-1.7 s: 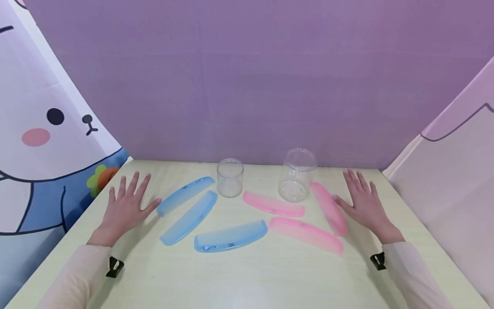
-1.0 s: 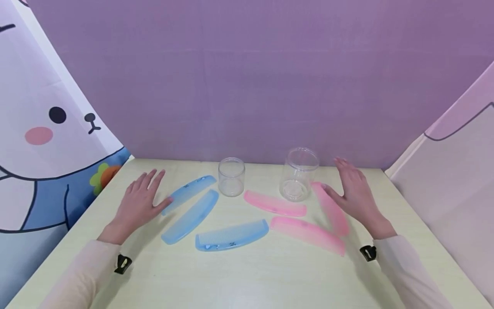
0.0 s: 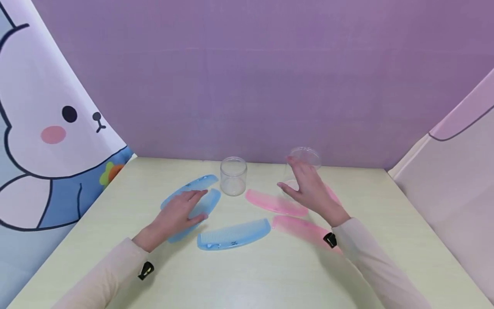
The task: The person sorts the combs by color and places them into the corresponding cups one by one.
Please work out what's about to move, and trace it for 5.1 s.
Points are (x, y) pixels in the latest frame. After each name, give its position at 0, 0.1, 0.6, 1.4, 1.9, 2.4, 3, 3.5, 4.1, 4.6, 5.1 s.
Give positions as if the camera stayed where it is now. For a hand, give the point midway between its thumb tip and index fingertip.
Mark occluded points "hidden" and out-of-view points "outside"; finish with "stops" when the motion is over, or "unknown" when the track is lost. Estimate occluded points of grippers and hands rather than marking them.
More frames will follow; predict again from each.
blue plastic comb: (234, 236) (234, 236) (234, 236) (234, 236) (234, 236) (236, 234) (237, 233) (237, 233) (238, 230) (231, 223) (222, 203)
left hand: (205, 204) (208, 208) (220, 223) (226, 233) (225, 236) (225, 237) (227, 236) (225, 231) (223, 222) (219, 213) (210, 195)
right hand: (281, 172) (278, 172) (263, 172) (243, 171) (239, 170) stops

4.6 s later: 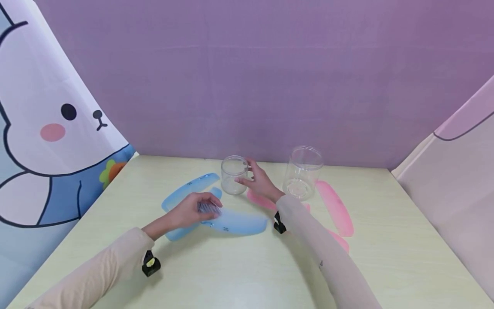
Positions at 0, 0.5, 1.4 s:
blue plastic comb: (231, 222) (222, 202) (199, 168)
left hand: (218, 212) (209, 194) (192, 156)

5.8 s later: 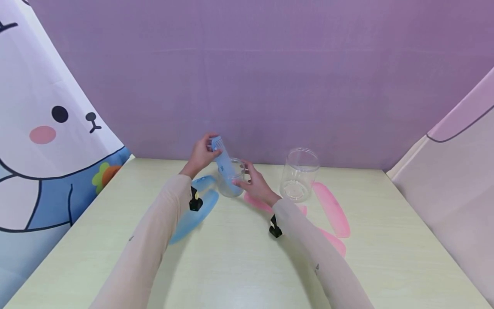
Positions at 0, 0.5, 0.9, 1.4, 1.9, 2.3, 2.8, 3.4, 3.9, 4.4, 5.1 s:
blue plastic comb: (191, 219) (191, 219) (191, 219) (191, 219) (191, 219) (191, 219) (191, 220) (191, 219) (190, 218) (190, 212) (188, 194)
left hand: (218, 142) (213, 142) (208, 151) (208, 178) (208, 195) (209, 197) (210, 197) (211, 196) (208, 192) (205, 183) (200, 165)

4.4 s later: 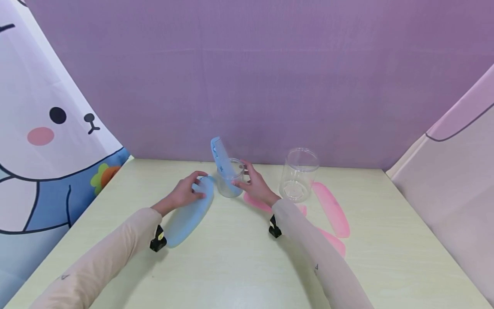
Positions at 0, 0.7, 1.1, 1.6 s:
blue plastic comb: (189, 213) (188, 195) (190, 179) (198, 158)
left hand: (204, 184) (199, 166) (198, 149) (198, 126)

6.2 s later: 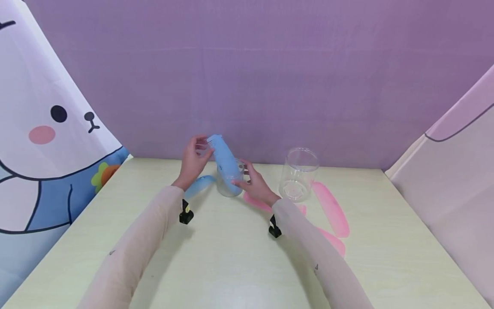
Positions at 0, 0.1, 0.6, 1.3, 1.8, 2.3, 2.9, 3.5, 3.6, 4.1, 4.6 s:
blue plastic comb: (191, 191) (191, 191) (191, 191) (191, 191) (191, 194) (191, 193) (189, 194) (187, 189) (188, 187) (184, 172) (182, 148)
left hand: (208, 143) (206, 145) (197, 166) (197, 180) (198, 180) (198, 180) (195, 176) (193, 170) (193, 168) (186, 149) (179, 127)

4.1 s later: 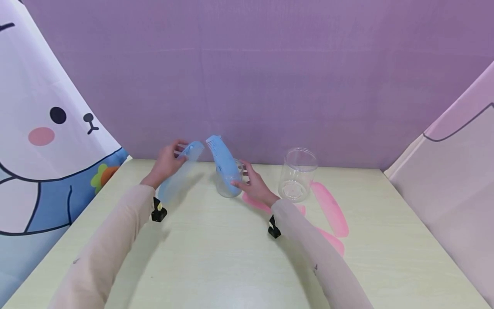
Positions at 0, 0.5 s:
blue plastic comb: (179, 172) (178, 150)
left hand: (185, 150) (177, 128)

